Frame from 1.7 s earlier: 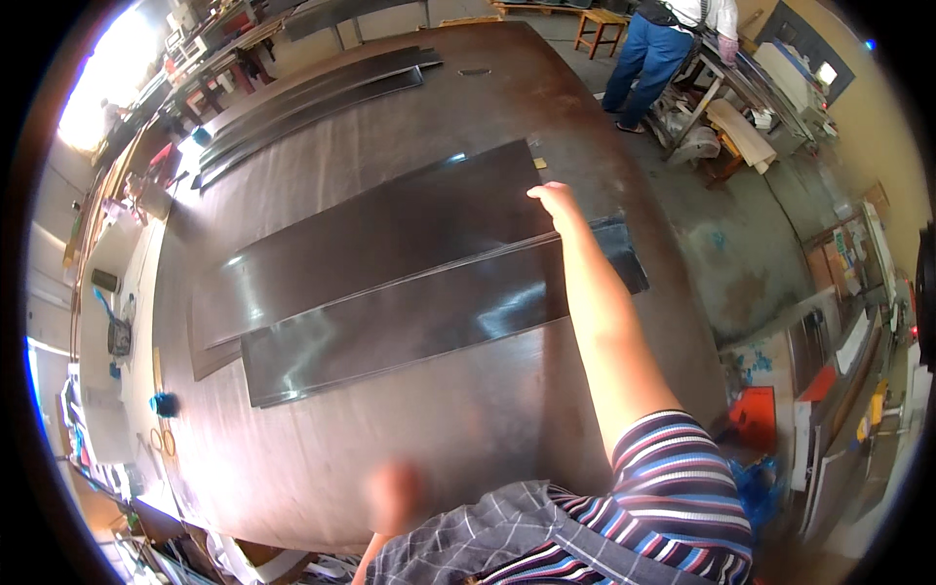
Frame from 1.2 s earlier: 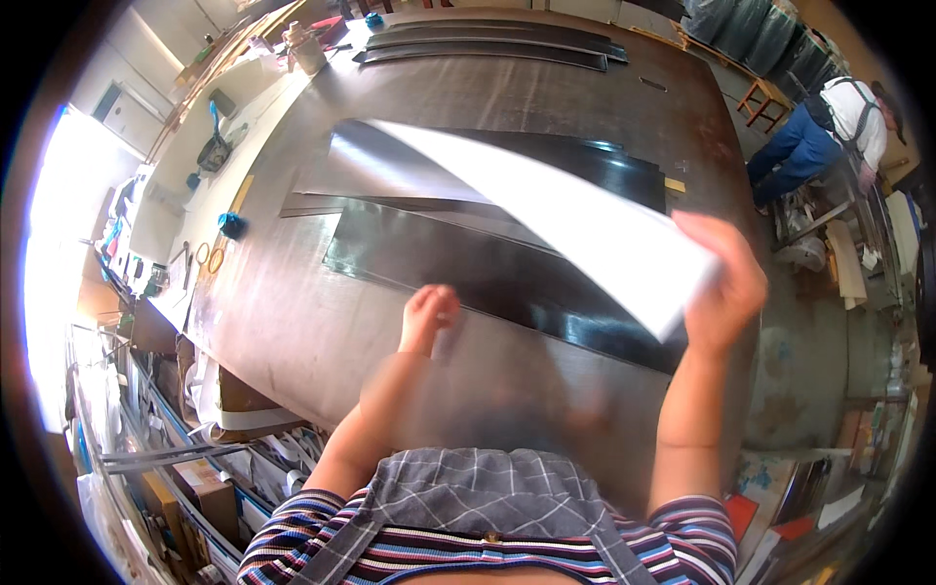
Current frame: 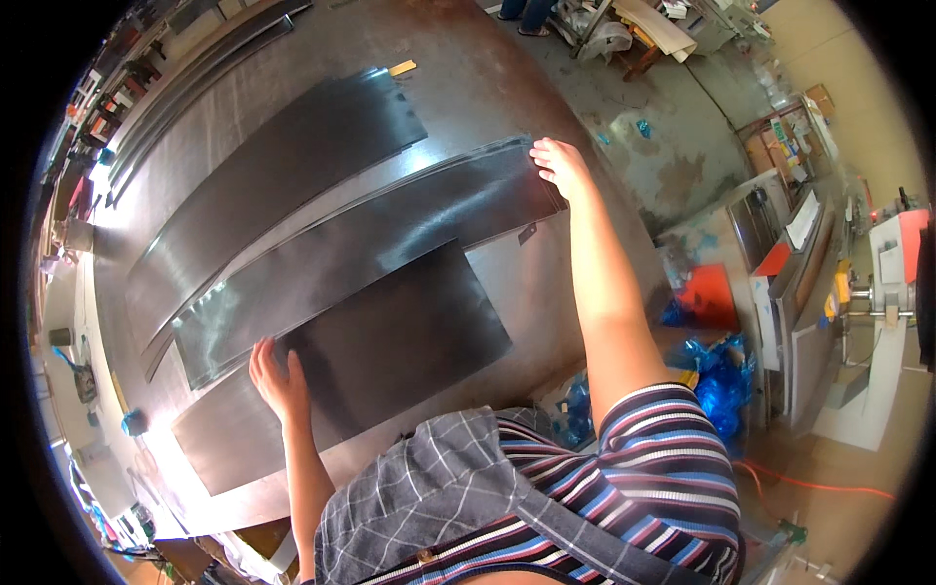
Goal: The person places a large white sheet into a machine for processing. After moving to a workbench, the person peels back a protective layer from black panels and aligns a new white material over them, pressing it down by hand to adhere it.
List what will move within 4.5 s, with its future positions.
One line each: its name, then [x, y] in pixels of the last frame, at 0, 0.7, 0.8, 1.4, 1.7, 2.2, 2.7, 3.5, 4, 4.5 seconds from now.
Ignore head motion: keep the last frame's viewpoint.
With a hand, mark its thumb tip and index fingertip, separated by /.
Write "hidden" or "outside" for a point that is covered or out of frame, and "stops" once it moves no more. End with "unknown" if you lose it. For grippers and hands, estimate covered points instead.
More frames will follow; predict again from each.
narrow black-and-white sheet: [351, 249] [351, 249] [337, 250] [325, 237] [310, 234] [280, 204] [217, 223] [314, 339] [346, 327] [342, 312]
left hand: [290, 355]/[269, 340] [288, 324]/[264, 307] [287, 326]/[263, 309] [284, 321]/[257, 305] [280, 311]/[253, 300] [304, 278]/[273, 269] [313, 281]/[289, 274] [240, 410]/[241, 399] [310, 407]/[300, 402] [303, 429]/[278, 434]
right hand: [544, 138]/[533, 145] [500, 122]/[502, 128] [496, 126]/[499, 132] [466, 110]/[466, 109] [375, 155]/[375, 157] [175, 34]/[189, 27] unknown

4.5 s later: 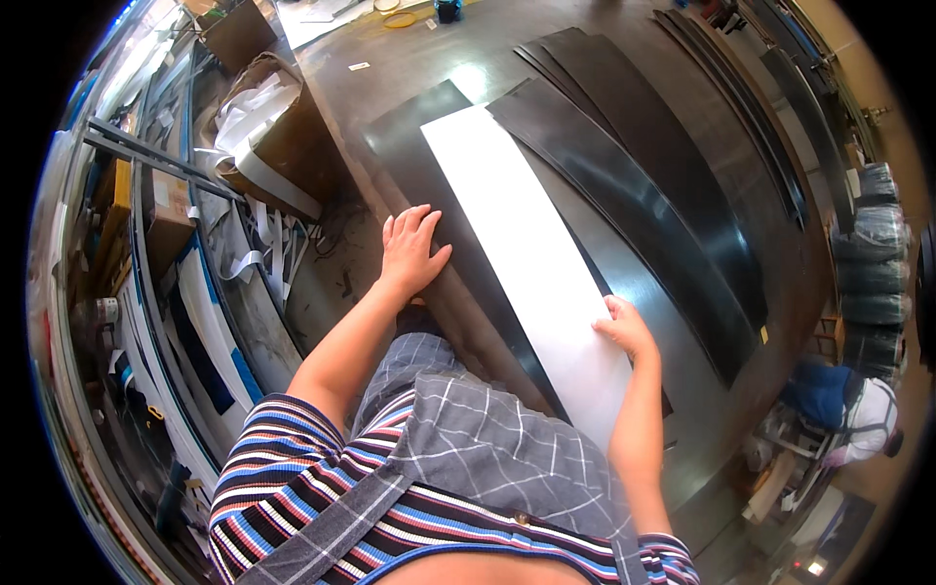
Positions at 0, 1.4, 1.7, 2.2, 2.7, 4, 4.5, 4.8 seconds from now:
narrow black-and-white sheet: [534, 263] [522, 253] [520, 254] [521, 256] [515, 286] [511, 278] stops
left hand: [445, 247]/[436, 212] [470, 254]/[462, 206] [464, 243]/[458, 202] [425, 168]/[420, 147] [411, 161]/[403, 139] [570, 371]/[602, 356] [555, 350]/[589, 322] [506, 222]/[504, 175]
right hand: [594, 324]/[592, 312] [587, 301]/[584, 285] [587, 300]/[585, 285] [587, 302]/[590, 288] [629, 406]/[636, 405] [641, 426]/[649, 432] [596, 367]/[634, 377] [607, 431]/[636, 446]

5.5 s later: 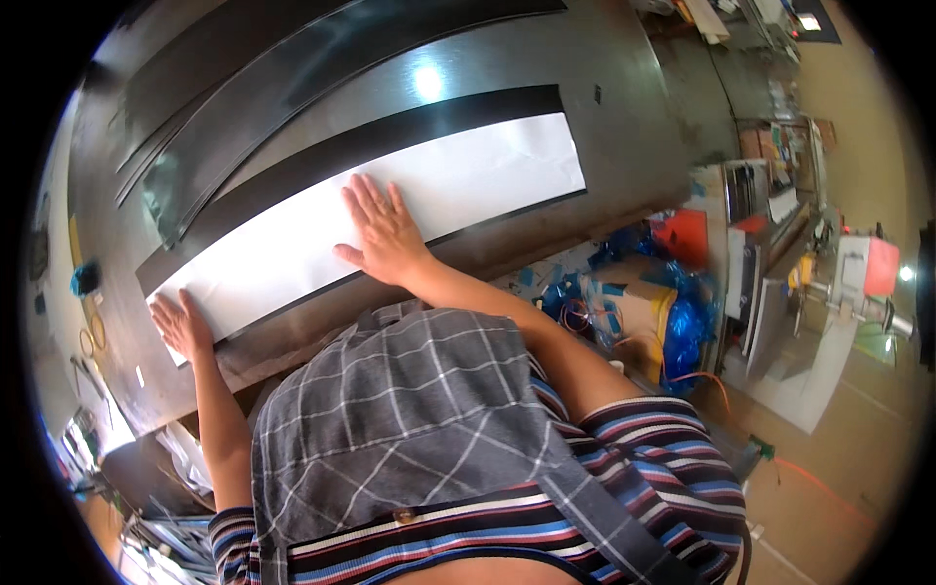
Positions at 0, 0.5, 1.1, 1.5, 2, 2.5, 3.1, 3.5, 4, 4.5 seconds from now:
narrow black-and-white sheet: [344, 219] [360, 205] [359, 218] [385, 201] [374, 206] [374, 207] [403, 196] stops
wide glossy black panel: outside outside outside outside outside outside outside outside outside [347, 2]
narrow black-and-white sheet: [300, 70] [300, 70] [300, 70] [300, 70] [300, 70] [300, 70] [300, 70] [300, 70] [362, 58] [354, 98]
stack of narrow black sheets: [300, 70] [300, 70] [300, 70] [300, 70] [300, 70] [300, 70] [300, 70] [300, 70] [366, 51] [349, 86]
left hand: [184, 292]/[156, 295] [289, 233]/[265, 206] [392, 208]/[370, 169] [387, 207]/[368, 170] [390, 209]/[367, 169] [426, 201]/[442, 157] unknown
right hand: [345, 245]/[356, 185] [568, 134]/[574, 130] [572, 116]/[564, 127] [584, 166]/[577, 163] [559, 171]/[570, 174] [561, 175]/[575, 172] [528, 157]/[567, 131] [566, 97]/[577, 87] outside outside

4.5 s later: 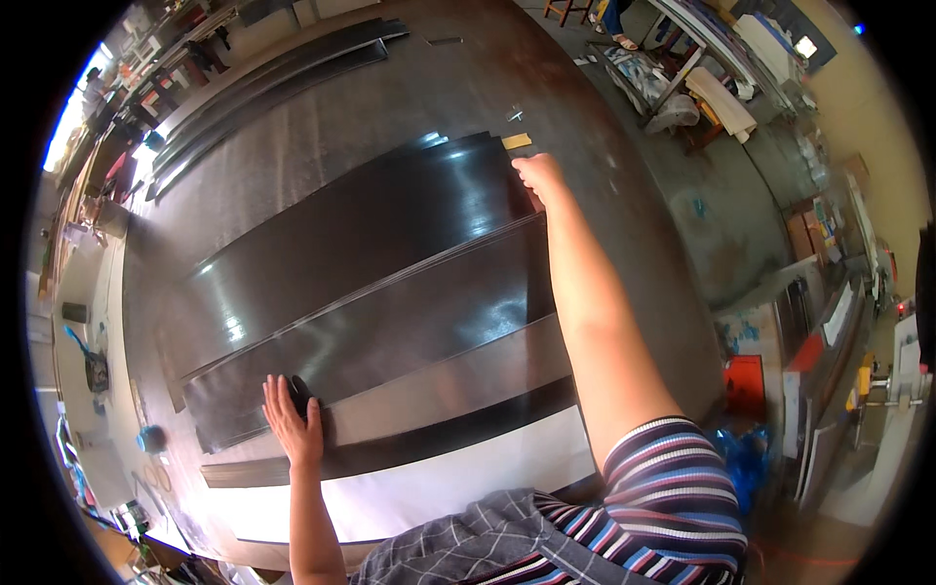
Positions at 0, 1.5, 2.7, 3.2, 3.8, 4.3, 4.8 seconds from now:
wide glossy black panel: [351, 234] [384, 451] stops
narrow black-and-white sheet: [380, 329] [380, 329] [328, 347] [286, 343] [274, 281] [379, 410] [337, 440]
left hand: [306, 402]/[282, 379] [306, 465]/[274, 458] [371, 406]/[341, 400] [467, 360]/[434, 322] [252, 351]/[260, 318] [253, 486]/[251, 470] [277, 525]/[268, 508]
right hand: [511, 166]/[519, 169] [590, 291]/[575, 289] [290, 270]/[328, 252] [199, 245]/[241, 220] [738, 213]/[660, 102] [663, 373]/[646, 375] [462, 419]/[450, 388]

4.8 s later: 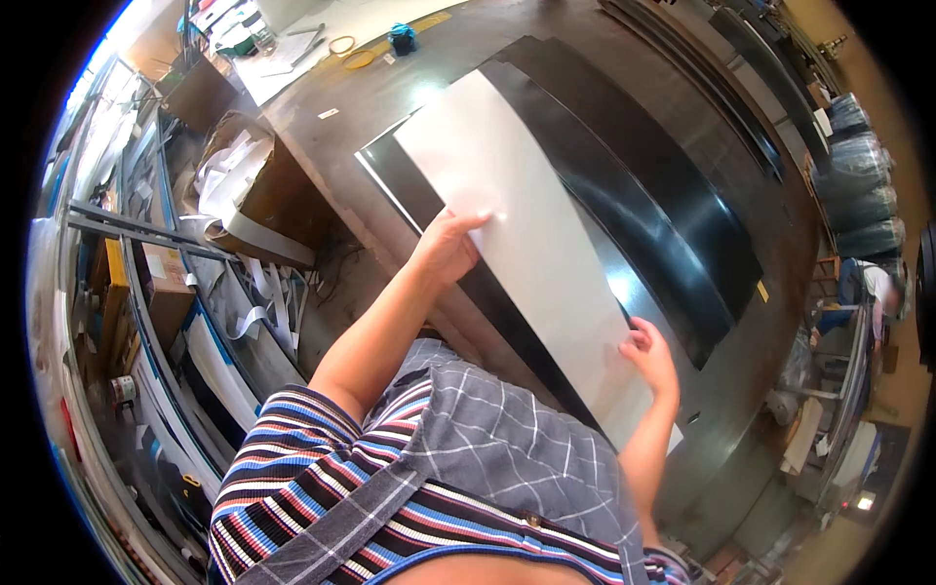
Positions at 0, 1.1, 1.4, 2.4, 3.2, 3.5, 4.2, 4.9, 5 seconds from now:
narrow black-and-white sheet: [534, 249] [519, 253] [521, 258] [529, 278] [521, 315] stops
wide glossy black panel: [651, 154] [651, 154] [651, 154] [651, 154] [651, 154] [651, 154] [651, 154] [668, 261] [625, 286]
left hand: [481, 211]/[490, 197] [465, 254]/[447, 206] [469, 255]/[451, 209] [420, 202]/[416, 185] [541, 330]/[567, 293] [527, 326]/[552, 288] [523, 297]/[534, 261] [565, 138]/[572, 146] [499, 171]/[510, 171]
right hand: [621, 348]/[632, 329] [602, 310]/[601, 294] [605, 312]/[603, 296] [640, 377]/[649, 375] [557, 329]/[603, 320] [634, 426]/[663, 436] [744, 303]/[738, 308] [743, 438]/[750, 431] [699, 440]/[704, 435]

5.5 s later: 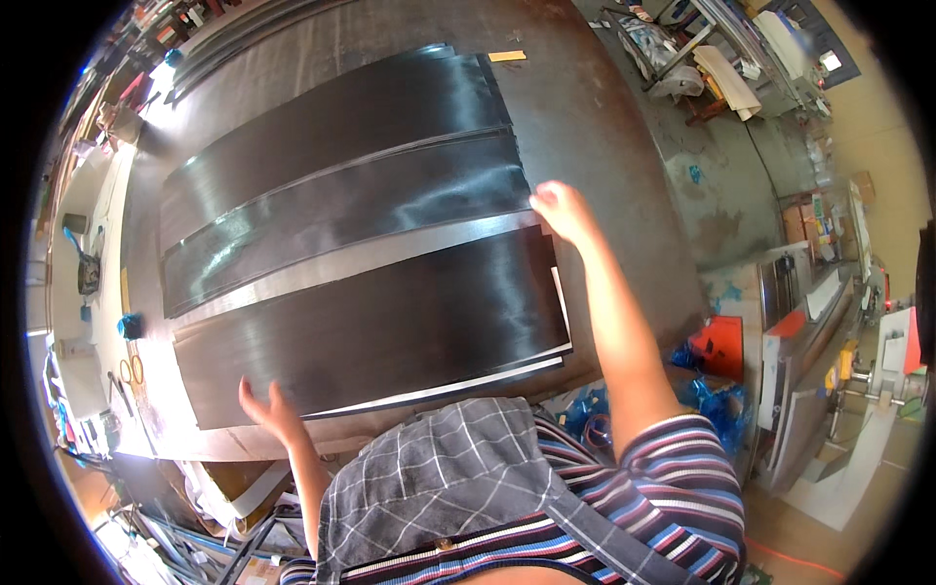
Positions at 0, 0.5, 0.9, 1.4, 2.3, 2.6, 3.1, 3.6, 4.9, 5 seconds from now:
narrow black-and-white sheet: [351, 205] [338, 216] [322, 215] [238, 160] [354, 343] [312, 330] stops
left hand: [271, 385]/[243, 379] [362, 262]/[347, 230] [355, 255]/[331, 223] [390, 226]/[364, 200] [286, 396]/[285, 385] [253, 400]/[251, 388] [274, 393]/[245, 382] [273, 397]/[239, 391] [252, 397]/[229, 390] [241, 396]/[227, 389]
right hand: [528, 201]/[538, 191] [508, 159]/[511, 149] [373, 115]/[390, 117] unknown

